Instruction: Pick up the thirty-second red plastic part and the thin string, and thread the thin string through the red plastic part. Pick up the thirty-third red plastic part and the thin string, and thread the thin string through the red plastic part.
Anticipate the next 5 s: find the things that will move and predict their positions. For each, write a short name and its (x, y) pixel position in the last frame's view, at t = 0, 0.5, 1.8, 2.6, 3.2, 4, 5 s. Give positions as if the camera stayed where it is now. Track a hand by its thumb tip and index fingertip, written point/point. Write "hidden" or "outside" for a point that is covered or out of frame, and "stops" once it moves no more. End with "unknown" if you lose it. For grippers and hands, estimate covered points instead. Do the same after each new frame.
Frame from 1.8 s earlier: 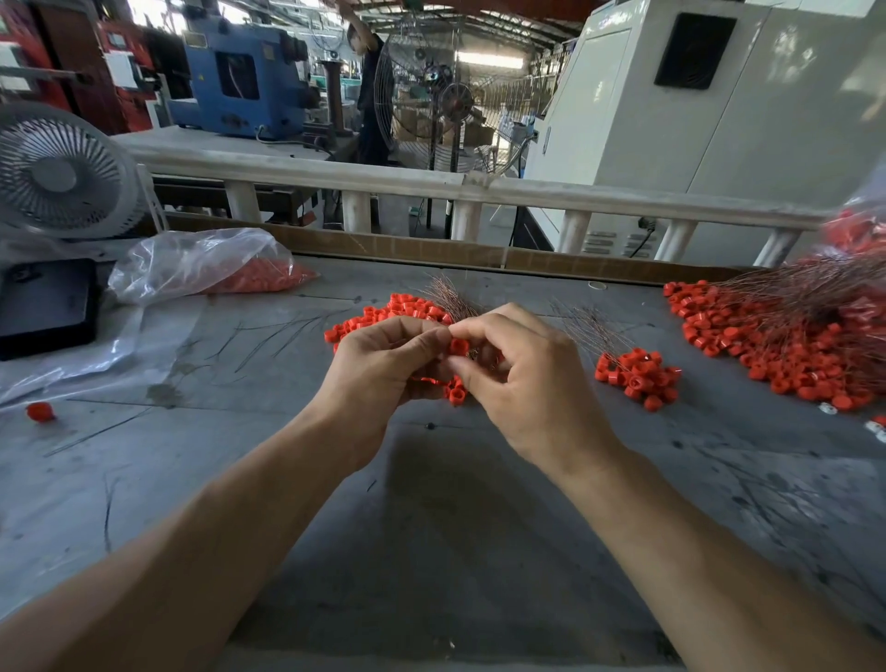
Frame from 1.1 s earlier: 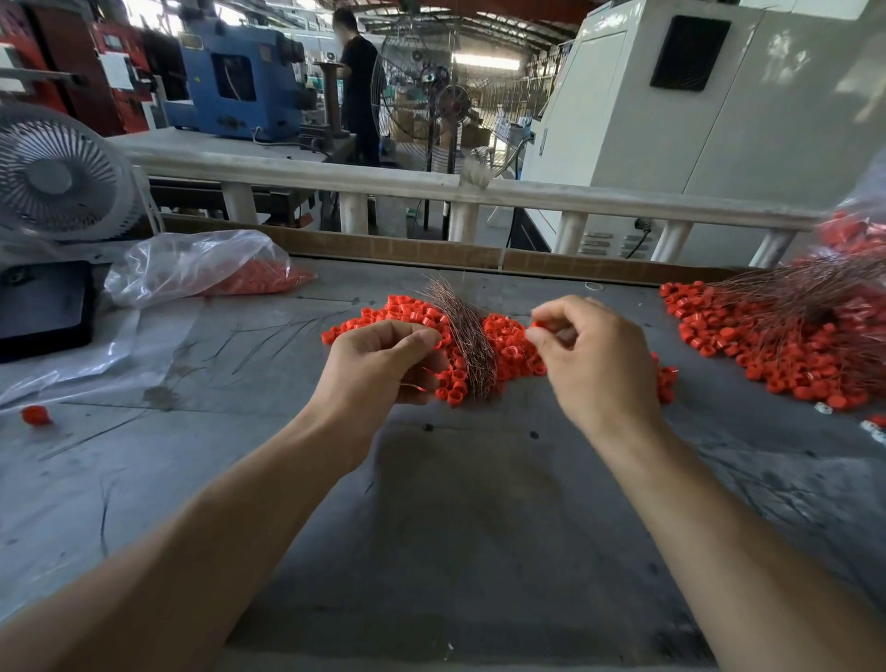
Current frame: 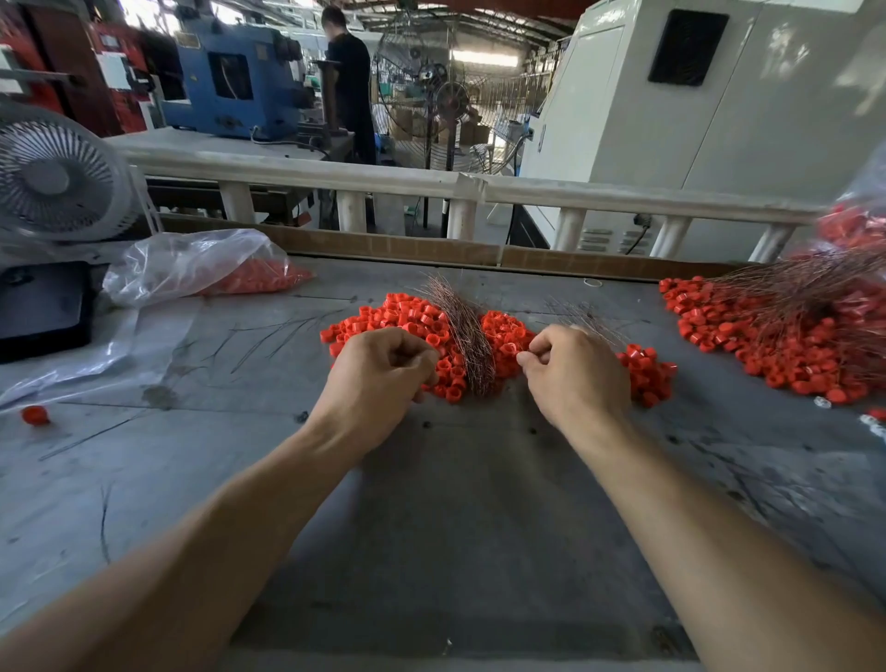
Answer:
thin copper-colored string: hidden hidden (474, 327) (477, 325) (453, 349) (470, 356) (469, 332)
left hand: (429, 354)/(436, 364) (432, 356)/(437, 366) (435, 337)/(441, 343) (443, 329)/(445, 339) (433, 344)/(433, 350) (420, 380)/(418, 377) (451, 351)/(451, 330)
right hand: (521, 348)/(530, 353) (528, 347)/(525, 353) (519, 305)/(515, 307) (501, 330)/(499, 332) (462, 354)/(468, 359) (474, 351)/(475, 360) (478, 333)/(473, 341)

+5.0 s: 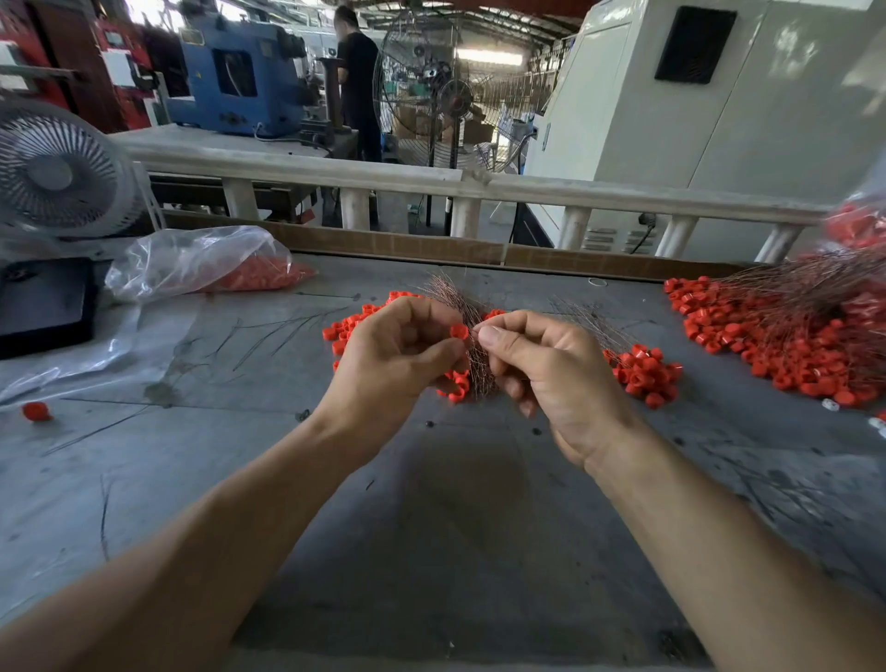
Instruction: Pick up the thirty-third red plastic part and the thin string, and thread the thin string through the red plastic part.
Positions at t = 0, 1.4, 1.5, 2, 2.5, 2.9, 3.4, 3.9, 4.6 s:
thin copper-colored string: (473, 331) (474, 329) (473, 328) (480, 328) (476, 331) (478, 332) (472, 335) (466, 343) (461, 354)
left hand: (456, 351)/(455, 329) (448, 337)/(464, 316) (449, 338)/(461, 321) (447, 334)/(464, 317) (445, 342)/(462, 322) (447, 334)/(460, 323) (446, 330)/(457, 322) (444, 329)/(453, 324) (450, 340)/(456, 333)
right hand: (483, 332)/(478, 340) (475, 332)/(476, 345) (474, 331)/(473, 345) (479, 329)/(480, 342) (482, 335)/(480, 346) (486, 337)/(470, 339) (479, 333)/(475, 328) (501, 307)/(480, 338) (542, 362)/(536, 356)

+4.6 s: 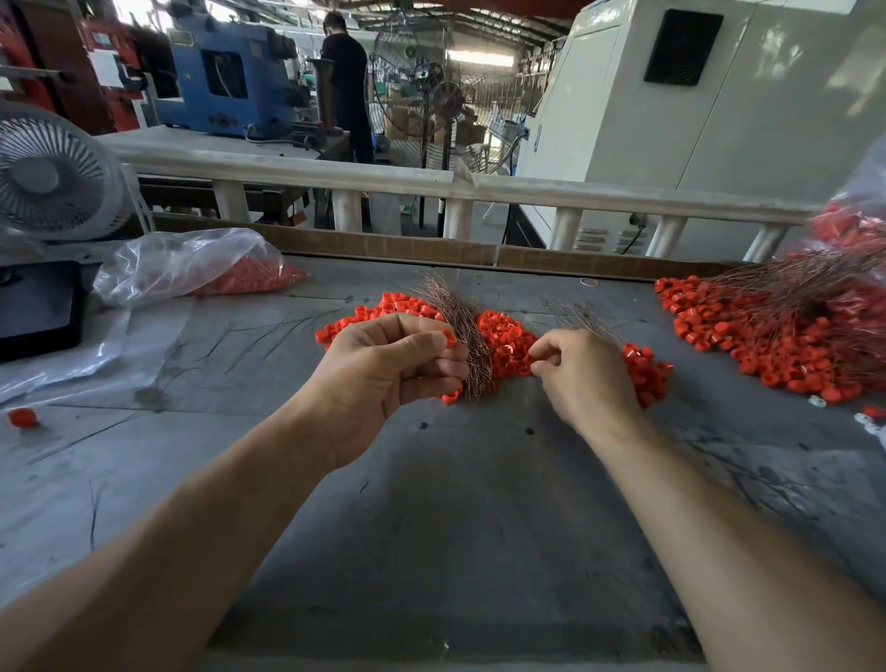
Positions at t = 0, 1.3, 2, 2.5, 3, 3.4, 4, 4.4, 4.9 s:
red plastic part: (448, 338) (458, 333) (459, 333) (458, 335) (464, 337) (452, 337) (453, 343) (453, 366) (438, 368)
thin copper-colored string: (454, 355) hidden hidden hidden hidden hidden (435, 328) (433, 346) (423, 341)
left hand: (443, 341)/(449, 334) (452, 343)/(455, 335) (453, 343)/(457, 335) (446, 337)/(460, 342) (449, 344)/(463, 347) (441, 341)/(449, 336) (427, 322)/(435, 329) (410, 330)/(419, 340) (407, 322)/(411, 334)
right hand: (535, 362)/(529, 356) (469, 337)/(466, 326) (470, 342)/(463, 330) (458, 344)/(465, 334) (471, 336)/(474, 341) (456, 344)/(452, 330) (453, 352)/(445, 327) (451, 372)/(445, 358) (440, 373)/(431, 363)

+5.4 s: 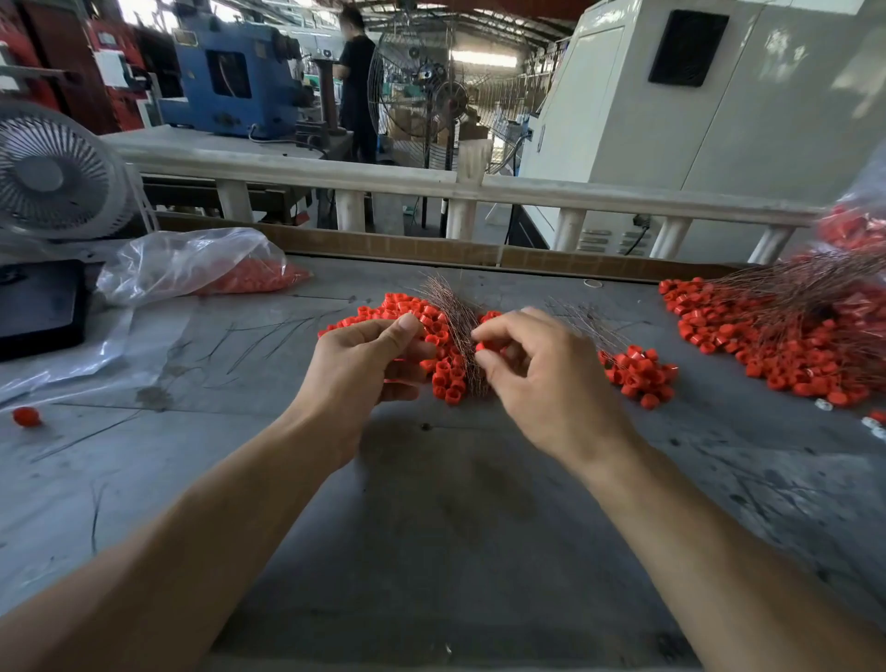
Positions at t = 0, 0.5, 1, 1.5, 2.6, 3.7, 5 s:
red plastic part: (482, 346) (583, 319) (472, 349) (464, 347) (453, 350) hidden hidden
thin copper-colored string: (446, 333) (562, 280) (455, 332) (454, 338) (444, 339) (388, 351) hidden
left hand: (411, 319)/(423, 336) (419, 346)/(432, 354) (456, 348)/(461, 353) (449, 349)/(457, 355) (434, 336)/(439, 351) (356, 306)/(355, 316) (410, 343)/(425, 347)
right hand: (481, 351)/(473, 339) (580, 321)/(575, 312) (464, 361)/(463, 325) (461, 353)/(458, 346) (451, 359)/(447, 348) (432, 394)/(421, 390) (621, 336)/(628, 336)

